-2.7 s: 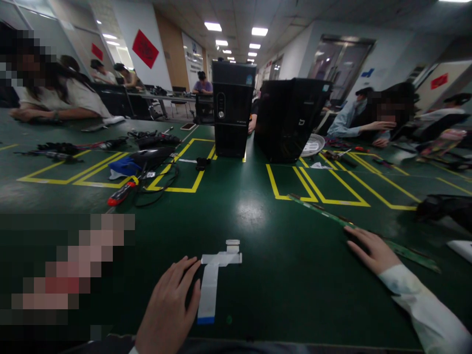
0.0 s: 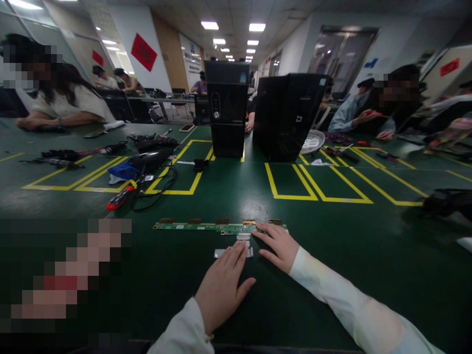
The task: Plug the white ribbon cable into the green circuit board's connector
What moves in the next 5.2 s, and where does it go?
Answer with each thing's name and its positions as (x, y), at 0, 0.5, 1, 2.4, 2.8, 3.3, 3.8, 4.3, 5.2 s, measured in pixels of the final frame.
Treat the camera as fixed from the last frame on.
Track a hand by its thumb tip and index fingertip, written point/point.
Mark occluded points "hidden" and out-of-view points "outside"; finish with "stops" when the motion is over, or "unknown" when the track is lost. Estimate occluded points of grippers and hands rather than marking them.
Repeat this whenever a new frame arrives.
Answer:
left hand: (254, 279)/(249, 250) (250, 274)/(250, 249) (247, 268)/(251, 249) (246, 270)/(250, 250) (250, 273)/(249, 249) (250, 273)/(249, 251) (249, 272)/(250, 251) (246, 268)/(252, 250) (240, 265)/(250, 250)

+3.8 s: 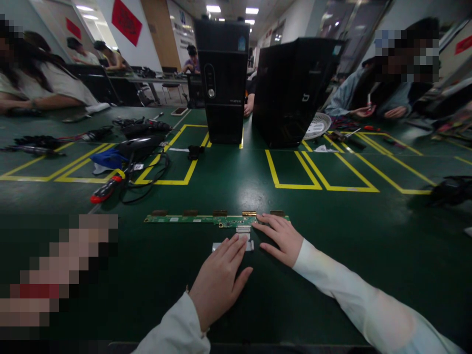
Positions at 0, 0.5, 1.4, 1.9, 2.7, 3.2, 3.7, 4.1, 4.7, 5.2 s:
white ribbon cable: (225, 253) (225, 255) (226, 262) stops
left hand: (250, 267)/(251, 245) (246, 263)/(253, 244) (240, 260)/(250, 244) (235, 259)/(249, 245) (237, 261)/(249, 245) (237, 261)/(249, 245) (236, 254)/(247, 241) (239, 255)/(249, 242) (243, 255)/(249, 241) (244, 261)/(250, 244)

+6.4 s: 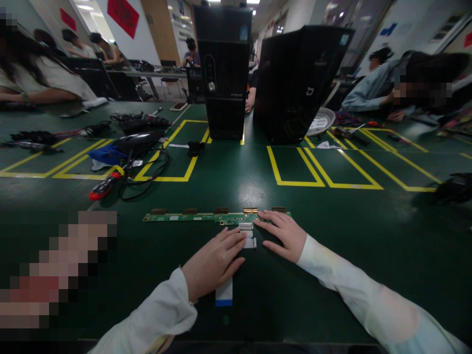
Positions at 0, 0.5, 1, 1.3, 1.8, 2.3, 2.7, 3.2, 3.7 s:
long green circuit board: (218, 217) (220, 216) (220, 217) (220, 217) (221, 217) (222, 216) (222, 216) (220, 218) (229, 218)
white ribbon cable: (229, 259) (228, 249) (227, 249) (227, 248) (227, 247) (226, 246) (225, 245) (231, 250) (229, 264)
left hand: (242, 259)/(251, 242) (256, 263)/(253, 238) (256, 262)/(253, 237) (255, 262)/(252, 236) (261, 258)/(253, 234) (262, 255)/(253, 232) (258, 253)/(254, 233) (238, 276)/(241, 248) (201, 280)/(205, 257)
right hand: (264, 242)/(255, 222) (265, 242)/(255, 223) (268, 243)/(257, 225) (269, 244)/(258, 224) (269, 245)/(258, 224) (269, 245)/(257, 225) (269, 245)/(257, 224) (267, 239)/(254, 226) (261, 255)/(249, 235)

